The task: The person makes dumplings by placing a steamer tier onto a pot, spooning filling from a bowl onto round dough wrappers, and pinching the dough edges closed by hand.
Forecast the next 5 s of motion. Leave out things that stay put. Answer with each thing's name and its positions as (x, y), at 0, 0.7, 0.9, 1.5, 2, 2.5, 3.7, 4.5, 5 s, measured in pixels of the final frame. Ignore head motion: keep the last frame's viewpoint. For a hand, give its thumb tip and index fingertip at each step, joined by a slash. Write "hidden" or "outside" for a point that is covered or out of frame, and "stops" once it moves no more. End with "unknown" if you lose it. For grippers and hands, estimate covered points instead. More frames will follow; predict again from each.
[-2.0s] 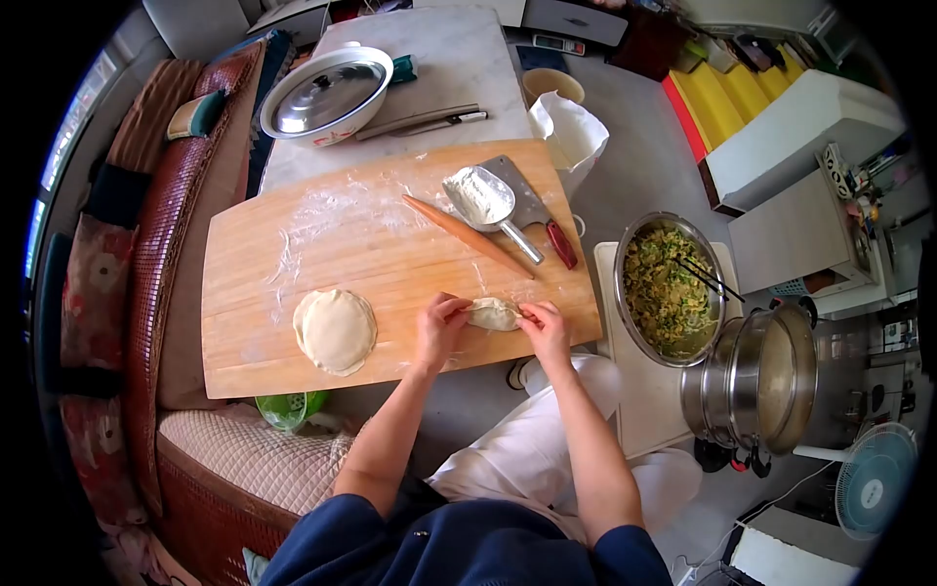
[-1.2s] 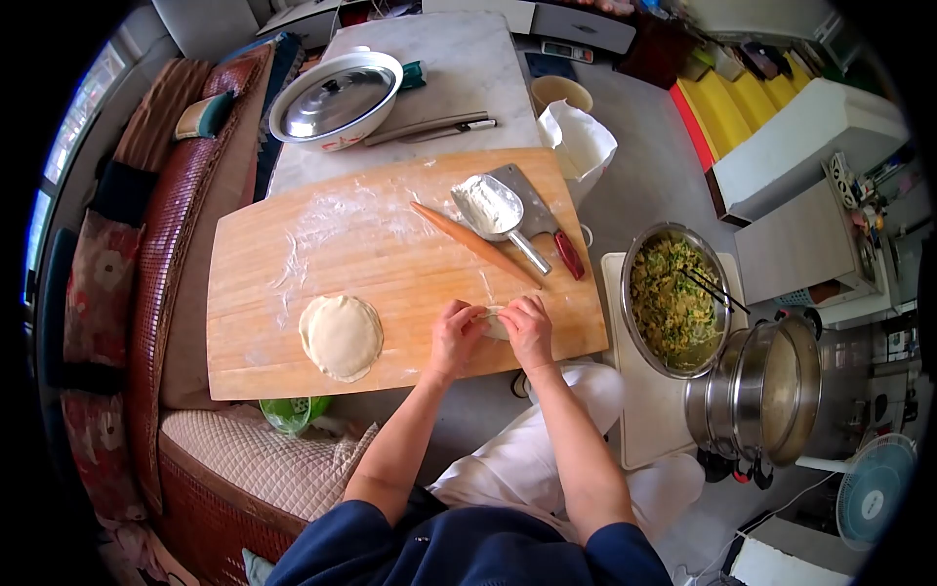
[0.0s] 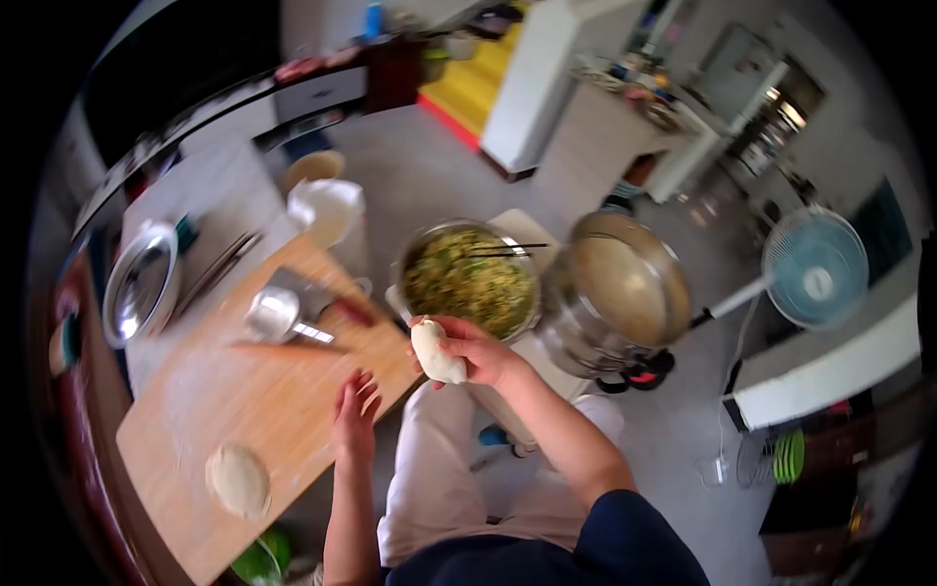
sealed white dumpling: (436, 353) (622, 246) (618, 252) (623, 258) stops
round dough wrapper: (239, 481) (239, 481) (239, 481) (239, 481) (241, 477) (244, 476) (238, 486) (272, 425) (382, 391)
left hand: (350, 384)/(359, 370) (394, 335)/(395, 323) (380, 337)/(379, 323) (216, 413)/(209, 403) (215, 477)/(209, 468) (221, 455)/(220, 449) (226, 473)/(224, 466) (299, 433)/(292, 425) (232, 480)/(211, 477)
right hand: (445, 340)/(417, 322) (620, 258)/(621, 239) (621, 263)/(620, 244) (633, 246)/(629, 229) (539, 314)/(526, 303) (499, 352)/(487, 341) (310, 476)/(304, 475) (298, 445)/(288, 428) (404, 370)/(368, 363)

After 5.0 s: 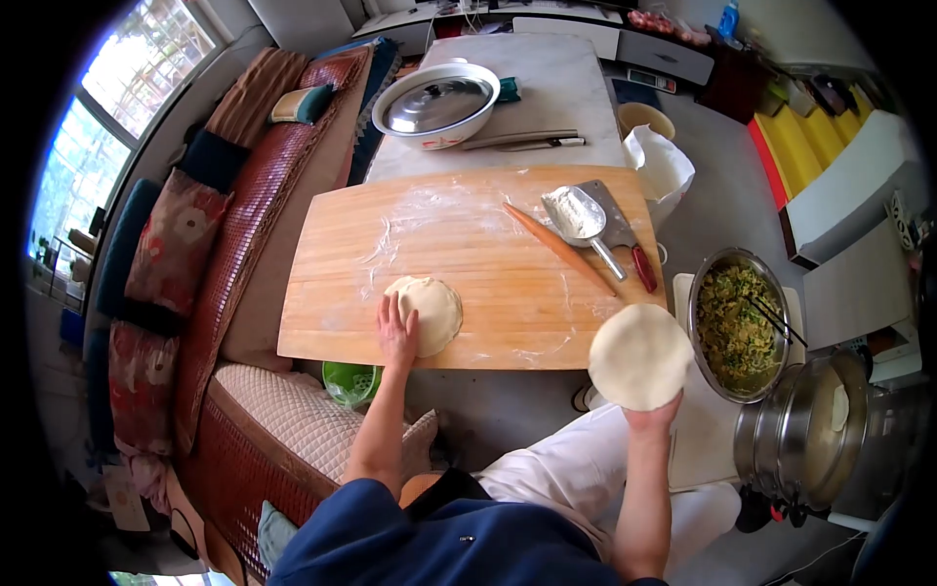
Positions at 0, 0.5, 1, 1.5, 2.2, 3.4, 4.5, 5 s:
round dough wrapper: (640, 356) (664, 370) (699, 362) (714, 302) (709, 278) (706, 269) (738, 295) (716, 272)
stack of round dough wrappers: (425, 315) (472, 307) (582, 314) (573, 316) stops
metal spoon: hidden hidden hidden hidden (750, 338) (723, 317) (759, 316) (757, 332)
left hand: (414, 309)/(396, 291) (481, 304)/(456, 288) (616, 320)/(608, 292) (681, 273)/(713, 260) (689, 258)/(704, 254) (684, 250)/(699, 247) (713, 262)/(739, 268) (686, 244)/(714, 249)
right hand: (684, 357)/(658, 326) (713, 372)/(688, 341) (747, 366)/(713, 332) (775, 373)/(785, 359) (755, 346)/(752, 344) (739, 328)/(732, 321) (758, 342)/(763, 326) (758, 338)/(757, 335)

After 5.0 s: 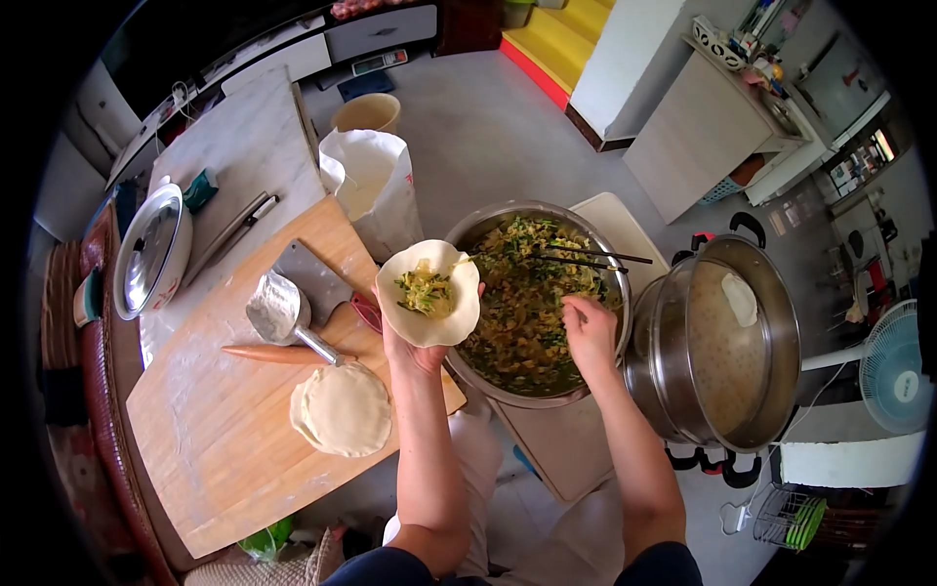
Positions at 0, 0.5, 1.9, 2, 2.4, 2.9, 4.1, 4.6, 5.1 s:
round dough wrapper: (427, 293) (418, 292) (478, 296) (472, 294) (439, 292) (427, 292) (429, 294) (486, 295) (477, 294)
metal spoon: (559, 300) (505, 315) (505, 328) (524, 313) (579, 306) (545, 310) (546, 292) (508, 325) (519, 333)
left hand: (375, 279)/(422, 253) (369, 283)/(410, 254) (425, 271)/(469, 248) (419, 273)/(462, 248) (392, 274)/(427, 248) (387, 273)/(410, 251) (381, 278)/(415, 251) (431, 272)/(478, 248) (424, 275)/(466, 247)
right hand: (565, 308)/(563, 303) (527, 313)/(514, 309) (525, 355)/(514, 338) (544, 341)/(539, 323) (584, 314)/(583, 306) (556, 313)/(546, 311) (587, 301)/(570, 292) (530, 350)/(521, 331) (531, 363)/(525, 345)

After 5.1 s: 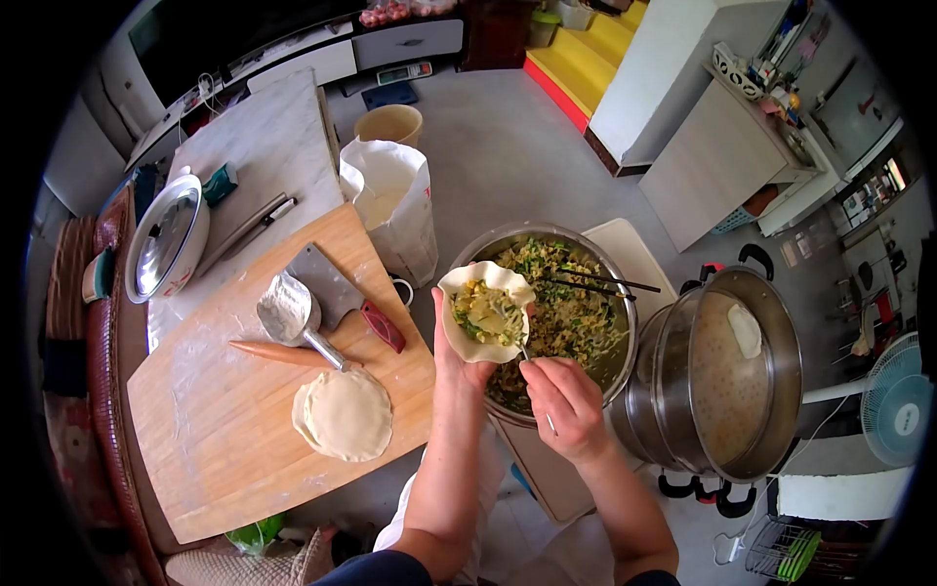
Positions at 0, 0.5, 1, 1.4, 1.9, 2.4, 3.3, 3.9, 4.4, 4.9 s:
round dough wrapper: (486, 312) (479, 310) (461, 308) (445, 306) (439, 306) (461, 307) (477, 310) (508, 320) stops
metal spoon: (524, 353) (541, 339) (575, 329) (556, 341) (541, 338) (562, 313) (553, 365) hidden hidden hidden
left hand: (436, 290)/(479, 266) (426, 291)/(468, 266) (413, 292)/(452, 264) (398, 291)/(428, 263) (393, 291)/(421, 264) (410, 291)/(447, 264) (428, 290)/(468, 263) (458, 290)/(501, 271) (466, 289)/(512, 274) (468, 290)/(514, 275)
right hand: (534, 383)/(530, 365) (549, 370)/(549, 350) (588, 343)/(583, 329) (565, 343)/(560, 340) (564, 337)/(553, 333) (593, 325)/(580, 313) (560, 382)/(555, 366) (576, 345)/(564, 307) (575, 354)/(568, 342) (580, 360)/(580, 340)

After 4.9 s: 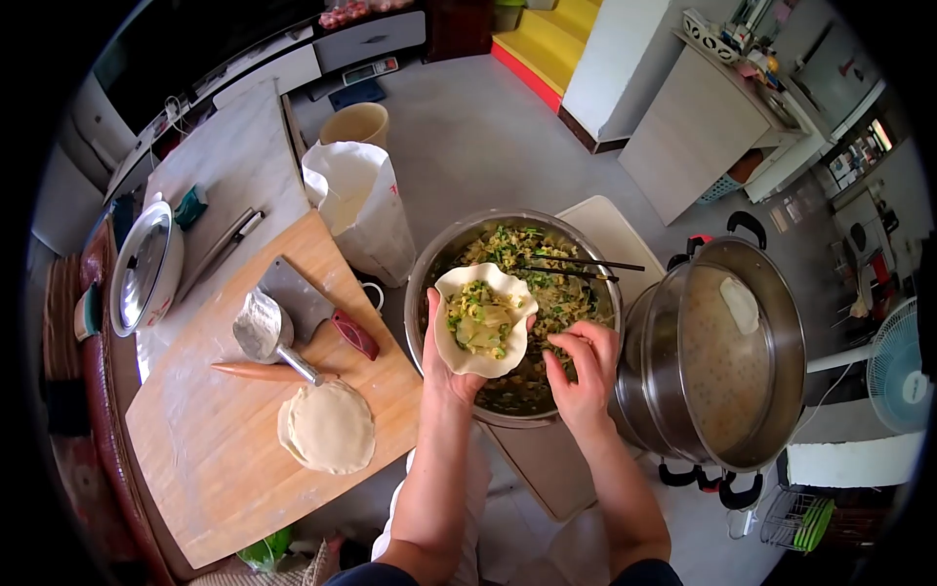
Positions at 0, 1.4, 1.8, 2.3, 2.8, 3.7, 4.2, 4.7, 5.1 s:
round dough wrapper: (483, 319) (530, 330) (534, 333) (530, 335) (544, 334) (555, 348) stops
left hand: (430, 290)/(478, 269) (481, 299)/(540, 292) (482, 304)/(543, 293) (474, 298)/(528, 290) (489, 303)/(555, 298) (501, 311)/(567, 318) (507, 311)/(568, 317) stops
right hand: (557, 355)/(554, 334) (549, 355)/(556, 347) (553, 356)/(567, 340) (551, 372)/(551, 356) (569, 349)/(576, 341) (577, 346)/(584, 328) (577, 349)/(582, 338) (577, 350)/(581, 341) (578, 347)/(583, 328)

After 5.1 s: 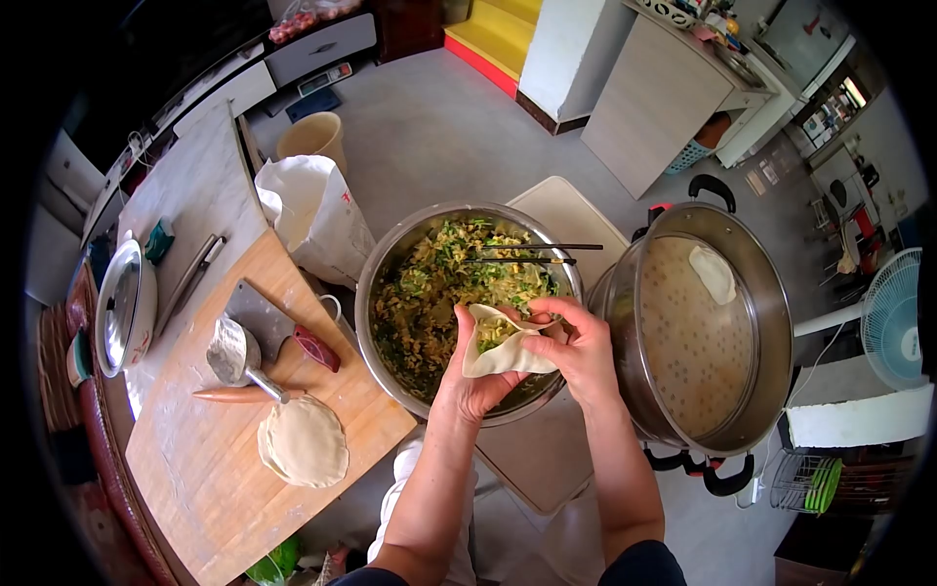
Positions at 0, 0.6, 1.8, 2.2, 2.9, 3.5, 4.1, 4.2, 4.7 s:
round dough wrapper: (504, 344) (499, 342) (503, 340) (519, 335) (525, 329) (530, 324) stops
left hand: (452, 307)/(515, 306) (444, 307)/(503, 305) (440, 302)/(481, 293) (439, 325)/(479, 298) (482, 338)/(471, 305) (480, 331)/(476, 315) (480, 326)/(472, 316) (482, 330)/(476, 316) (492, 347)/(483, 315)
right hand: (527, 340)/(531, 319) (525, 338)/(535, 299) (510, 360)/(502, 293) (527, 371)/(527, 291) (526, 361)/(531, 284) stops

